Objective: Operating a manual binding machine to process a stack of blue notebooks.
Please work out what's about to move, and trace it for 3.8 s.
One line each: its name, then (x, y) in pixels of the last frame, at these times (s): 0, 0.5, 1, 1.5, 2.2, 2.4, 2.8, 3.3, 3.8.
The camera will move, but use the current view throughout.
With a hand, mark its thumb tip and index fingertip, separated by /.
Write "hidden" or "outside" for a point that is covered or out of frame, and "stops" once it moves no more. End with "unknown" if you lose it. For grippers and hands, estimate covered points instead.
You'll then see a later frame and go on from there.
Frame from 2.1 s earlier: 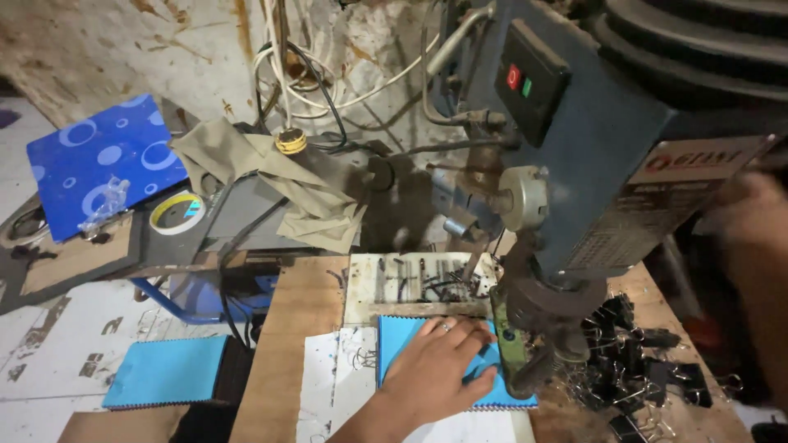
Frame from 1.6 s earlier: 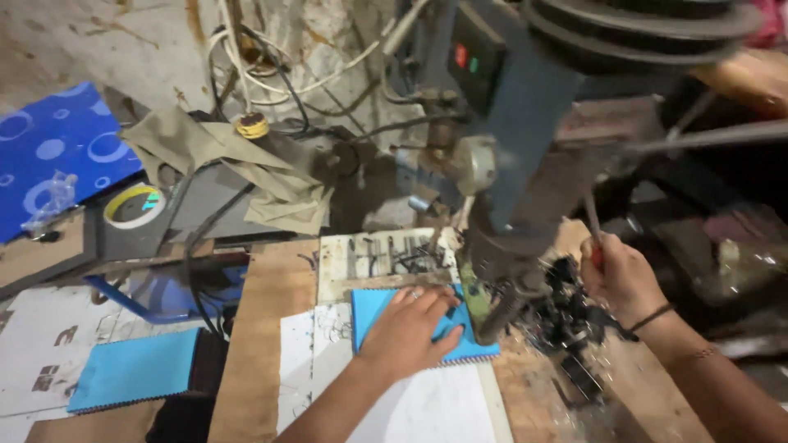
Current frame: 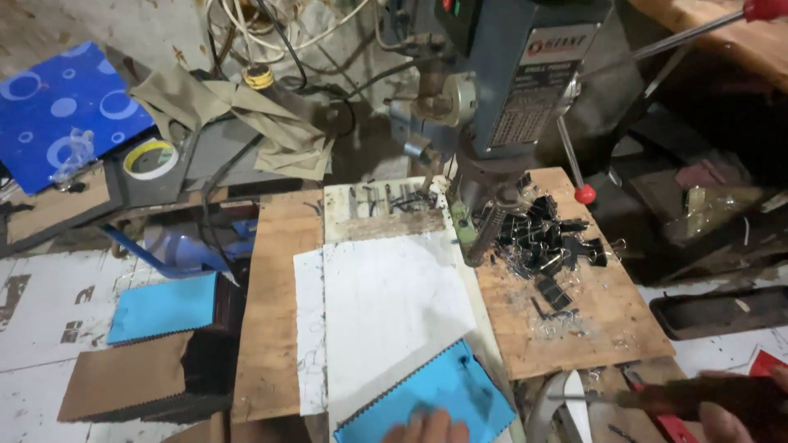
blue and green swatch booklet: (428, 406) (442, 421) (440, 423) (437, 426) (437, 424) (436, 422) (438, 419) (433, 423) (456, 419)
screwdriver: hidden (520, 386) (531, 401) (506, 392) (550, 412) (604, 360) (548, 356) (492, 339) (492, 339)
left hand: (462, 414)/(449, 424) (468, 372)/(433, 380) (473, 380)/(453, 360) (472, 376)/(458, 378) (473, 376)/(462, 369) (470, 381)/(456, 354) (464, 396)/(460, 358) (461, 387)/(450, 360) outside/(382, 424)

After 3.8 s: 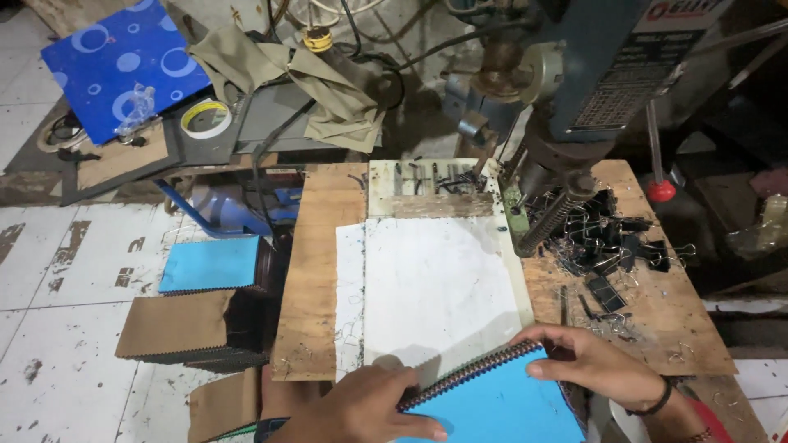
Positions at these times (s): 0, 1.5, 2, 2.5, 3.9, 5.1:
blue and green swatch booklet: (492, 406) (456, 360) (458, 362) (459, 358) (468, 239) (462, 236)
left hand: (441, 427)/(416, 400) (396, 342)/(373, 345) (388, 348)/(364, 372) (385, 348)/(379, 351) (413, 274)/(422, 250) (418, 273)/(415, 247)
right hand: (527, 362)/(509, 346) (515, 344)/(524, 322) (504, 323)/(518, 317) (508, 316)/(513, 299) (532, 224)/(526, 221) (537, 272)/(545, 254)

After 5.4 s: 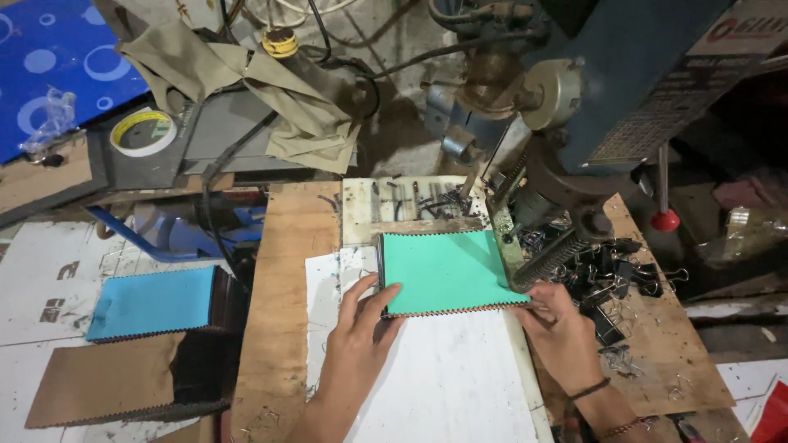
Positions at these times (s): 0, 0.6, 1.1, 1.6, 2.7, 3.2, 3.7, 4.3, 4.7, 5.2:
left hand: (402, 318)/(398, 289) (448, 325)/(446, 283) (426, 319)/(421, 280) (420, 323)/(424, 277) (487, 267)/(487, 243) stops

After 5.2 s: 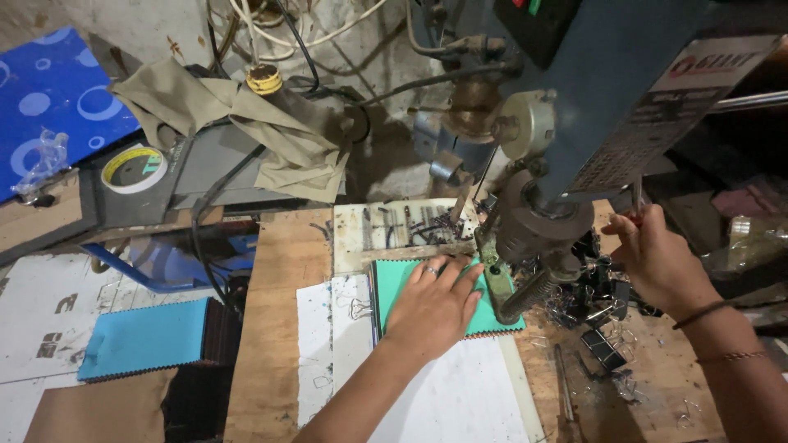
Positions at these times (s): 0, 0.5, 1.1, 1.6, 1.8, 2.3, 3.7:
drill press feed handle with red knobs: (638, 197) (634, 193) (629, 193) (629, 190) (629, 188) (628, 189) (649, 181)
right hand: (617, 230)/(624, 229) (614, 222)/(623, 228) (611, 216)/(618, 225) (609, 211)/(616, 222) (608, 208)/(613, 219) (606, 206)/(612, 219) (627, 189)/(646, 204)

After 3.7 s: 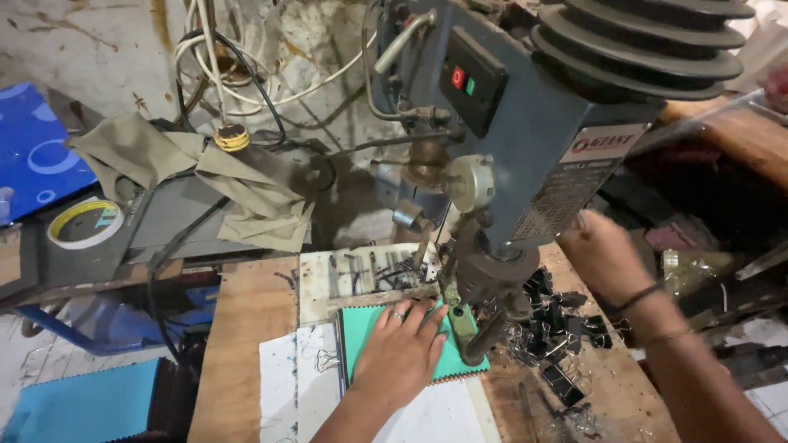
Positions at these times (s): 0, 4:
drill press feed handle with red knobs: (584, 224) (651, 179)
right hand: (565, 232)/(582, 245) (732, 228)/(714, 224)

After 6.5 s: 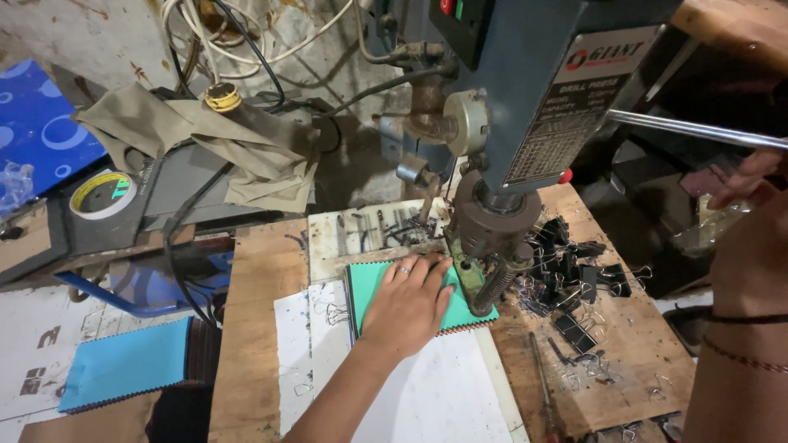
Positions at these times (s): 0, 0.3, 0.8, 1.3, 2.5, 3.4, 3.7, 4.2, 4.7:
drill press feed handle with red knobs: (694, 129) (693, 133) (692, 134) (690, 139) (689, 147) (680, 155) (679, 157) stops
right hand: outside/(753, 168) outside/(741, 188) (780, 178)/(744, 180) outside/(740, 175) (781, 195)/(744, 172) outside/(746, 186) outside/(750, 185) (787, 195)/(746, 192) (776, 200)/(739, 191)

